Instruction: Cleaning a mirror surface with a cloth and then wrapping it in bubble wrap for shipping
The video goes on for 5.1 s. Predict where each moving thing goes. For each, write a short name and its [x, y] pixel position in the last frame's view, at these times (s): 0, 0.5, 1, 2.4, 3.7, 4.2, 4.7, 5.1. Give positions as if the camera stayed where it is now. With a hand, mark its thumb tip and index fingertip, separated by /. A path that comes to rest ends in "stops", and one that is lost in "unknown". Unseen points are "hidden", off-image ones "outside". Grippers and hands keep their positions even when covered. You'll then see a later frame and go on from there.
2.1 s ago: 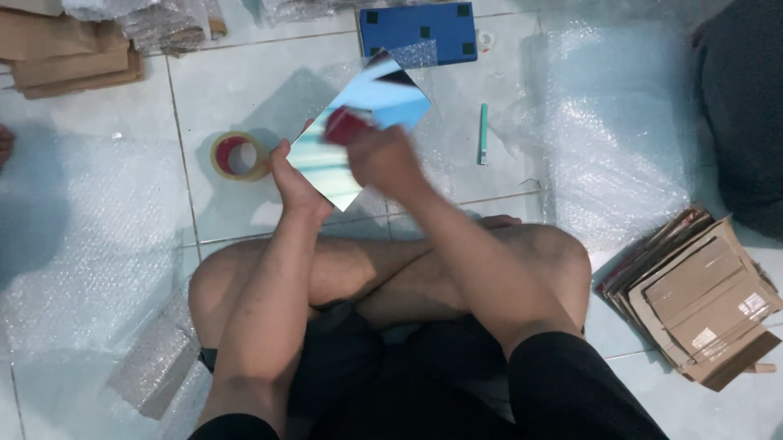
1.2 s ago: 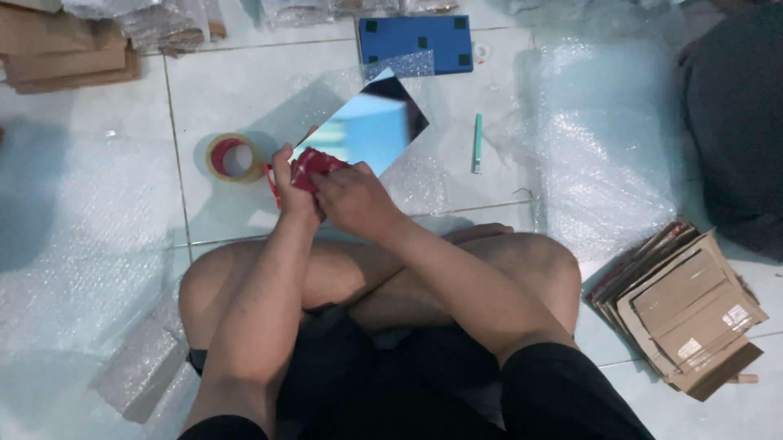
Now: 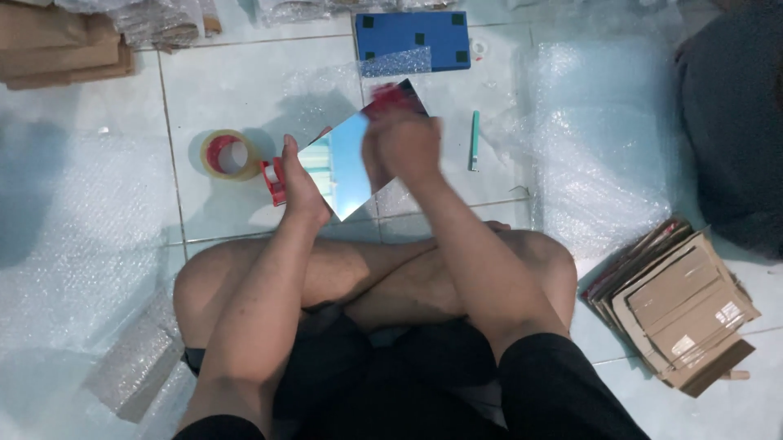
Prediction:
rectangular mirror with blue back: [365, 149] [365, 142] [367, 140] [357, 135] [406, 200] [345, 171] [341, 184] [331, 181]
red checked cloth: [389, 105] [392, 94] [388, 99] [309, 171] [374, 213] [326, 171] [329, 184] [315, 182]
left hand: [284, 133]/[329, 129] [276, 127]/[325, 122] [278, 127]/[330, 121] [269, 133]/[302, 132] [310, 199]/[335, 187] [234, 211]/[280, 160] [235, 198]/[281, 168] [206, 213]/[256, 169]
right hand: [378, 129]/[383, 129] [382, 120]/[386, 124] [386, 127]/[389, 129] [313, 184]/[315, 179] [396, 224]/[385, 194] [525, 368]/[541, 334] [477, 375]/[495, 341] [478, 367]/[493, 337]

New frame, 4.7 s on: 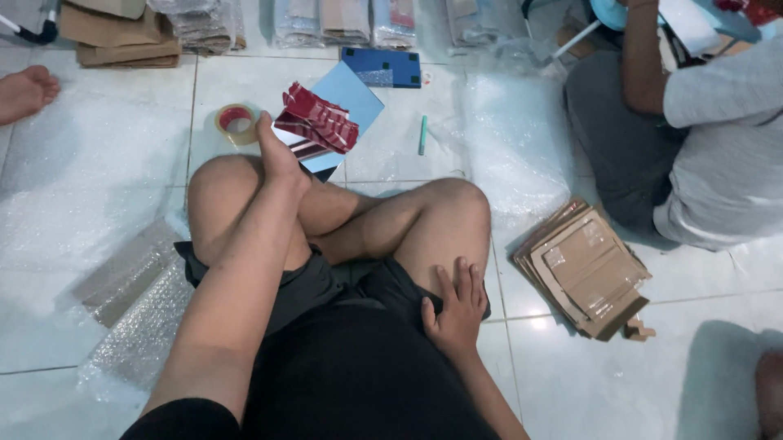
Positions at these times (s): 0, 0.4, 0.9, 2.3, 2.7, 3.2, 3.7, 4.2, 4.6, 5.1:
rectangular mirror with blue back: [325, 120] [321, 102] [310, 84] [357, 42] [333, 54] [295, 98] [307, 122] [305, 136] [304, 131] [315, 141]
red checked cloth: [318, 119] [311, 101] [299, 73] [365, 41] [330, 58] [280, 78] [279, 112] [326, 102] [325, 107] [331, 118]
left hand: [258, 101]/[286, 111] [246, 84]/[271, 101] [223, 82]/[268, 61] outside/[331, 10] [236, 25]/[281, 36] [217, 76]/[258, 85] [234, 103]/[276, 110] [237, 115]/[266, 124] [243, 107]/[276, 119] [255, 118]/[287, 130]
right hand: [423, 297]/[437, 267] [425, 298]/[437, 272] [458, 309]/[466, 294] [505, 389]/[515, 371] [462, 175]/[473, 147] [293, 113]/[287, 92] [290, 141]/[286, 125] [317, 143]/[321, 129] [318, 144]/[319, 123] [326, 148]/[320, 130]

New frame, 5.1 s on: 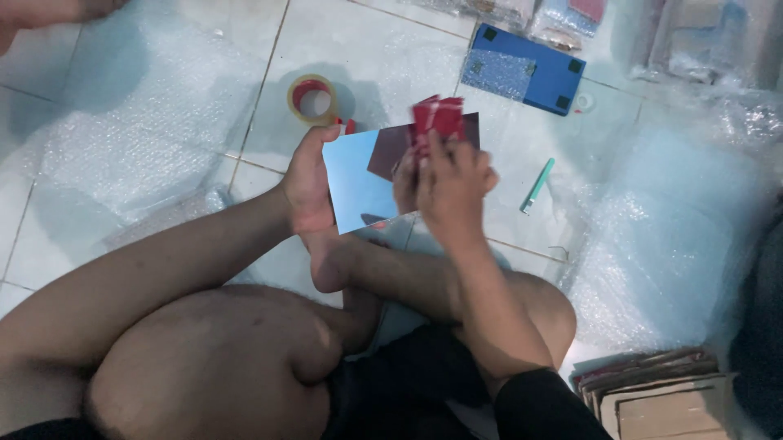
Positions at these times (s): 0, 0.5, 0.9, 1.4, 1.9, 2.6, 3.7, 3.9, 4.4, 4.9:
rectangular mirror with blue back: [404, 169] [400, 166] [397, 171] [396, 159] [397, 157] [395, 164] [390, 150] [382, 153] [388, 153] [384, 147]
red checked cloth: [438, 125] [440, 125] [458, 120] [435, 129] [357, 160] [456, 120] [366, 151] [454, 108] [426, 122] [410, 136]
left hand: [333, 124]/[372, 142] [331, 121]/[371, 137] [326, 126]/[370, 143] [321, 119]/[369, 131] [323, 120]/[363, 135] [338, 119]/[340, 147] [311, 119]/[330, 133] [297, 109]/[325, 131] [313, 108]/[356, 123] [312, 101]/[364, 120]
right hand: [419, 165]/[419, 137] [413, 167]/[418, 143] [436, 164]/[440, 130] [414, 178]/[416, 149] [362, 217]/[359, 181] [431, 166]/[435, 133] [372, 184]/[370, 162] [432, 154]/[438, 136] [414, 162]/[418, 147] [401, 168]/[404, 154]

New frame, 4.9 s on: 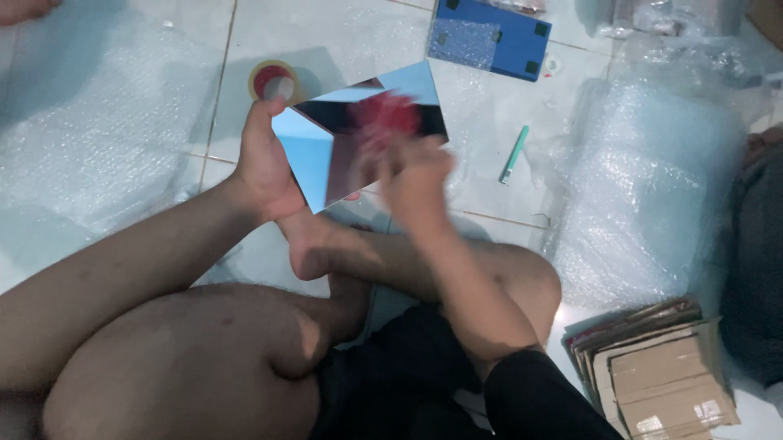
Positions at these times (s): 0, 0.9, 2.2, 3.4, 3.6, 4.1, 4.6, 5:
rectangular mirror with blue back: [360, 136] [362, 141] [349, 136] [336, 155] [332, 154] [332, 150] [334, 150] [340, 157]
red checked cloth: [388, 121] [409, 107] [320, 139] [326, 156] [331, 160] [355, 145] [392, 141] [373, 134]
left hand: [278, 89]/[337, 107] [276, 99]/[334, 110] [288, 96]/[326, 103] [258, 94]/[310, 103] [258, 93]/[309, 105] [254, 95]/[309, 103] [252, 95]/[305, 101] [266, 97]/[314, 102]
right hand: [380, 155]/[383, 141] [393, 144]/[399, 128] [327, 178]/[322, 150] [345, 208]/[325, 156] [363, 220]/[331, 169] [361, 181]/[345, 160] [383, 149]/[379, 146] [357, 149]/[351, 143]

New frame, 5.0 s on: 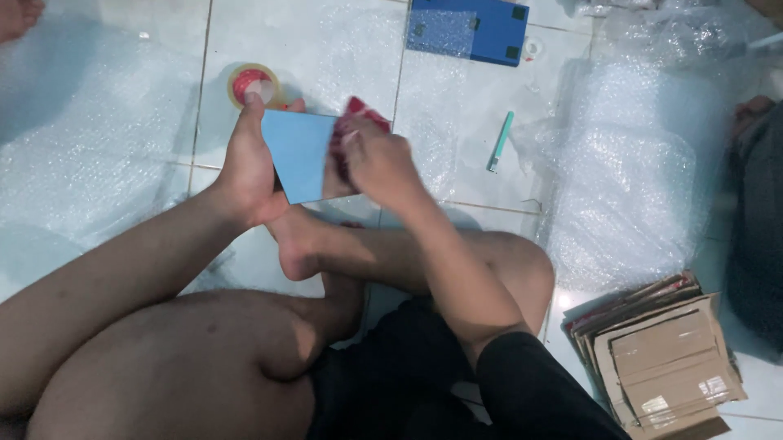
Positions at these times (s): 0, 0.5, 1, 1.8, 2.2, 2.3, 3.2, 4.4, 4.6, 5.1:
rectangular mirror with blue back: [328, 154] [330, 149] [342, 139] [337, 105] [400, 122] [418, 114] [405, 97] [381, 83] [398, 90] [414, 92]
red checked cloth: [360, 130] [377, 125] [345, 108] [270, 134] [488, 117] [445, 88] [443, 80] [520, 150] [538, 145] [538, 145]
left hand: [248, 96]/[299, 100] [244, 88]/[294, 88] [240, 89]/[299, 83] [183, 29]/[286, 26] [305, 63]/[363, 70] [335, 65]/[383, 71] [332, 67]/[372, 65] [291, 55]/[331, 47] [298, 57]/[345, 56] [316, 61]/[364, 70]
right hand: [344, 146]/[338, 140] [363, 135]/[358, 131] [327, 135]/[325, 126] [272, 157]/[251, 103] [454, 138]/[458, 111] [414, 139]/[417, 109] [424, 112]/[426, 101] [537, 129]/[573, 102] [463, 118]/[509, 58] [496, 100]/[498, 38]

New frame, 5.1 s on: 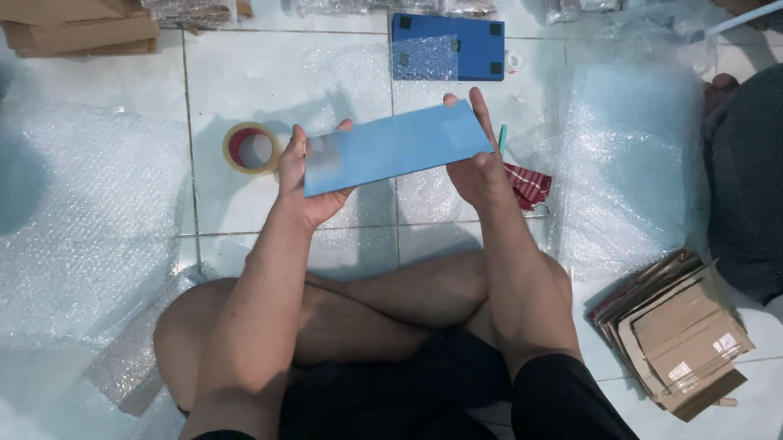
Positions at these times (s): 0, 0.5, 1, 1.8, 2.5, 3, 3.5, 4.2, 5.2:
rectangular mirror with blue back: [398, 147] [396, 135] [377, 141] [385, 129] [385, 123] [388, 122] [387, 125] stops
small bubble wrap sheet: [383, 137] [383, 137] [383, 137] [383, 137] [383, 137] [391, 144] [388, 148] [390, 146] [392, 165]
left hand: [294, 125]/[342, 123] [317, 121]/[307, 129] [313, 121]/[310, 131] [371, 170]/[322, 134] [380, 221]/[364, 178] [376, 230]/[368, 192] [381, 252]/[403, 222] [387, 249]/[403, 218] [387, 237]/[400, 207]
right hand: [481, 160]/[473, 87] [476, 107]/[461, 119] [403, 154]/[467, 107] [399, 164]/[394, 103] [402, 160]/[391, 99] [405, 157]/[395, 96] [401, 158]/[394, 101] [393, 140]/[390, 92] [412, 143]/[405, 127]

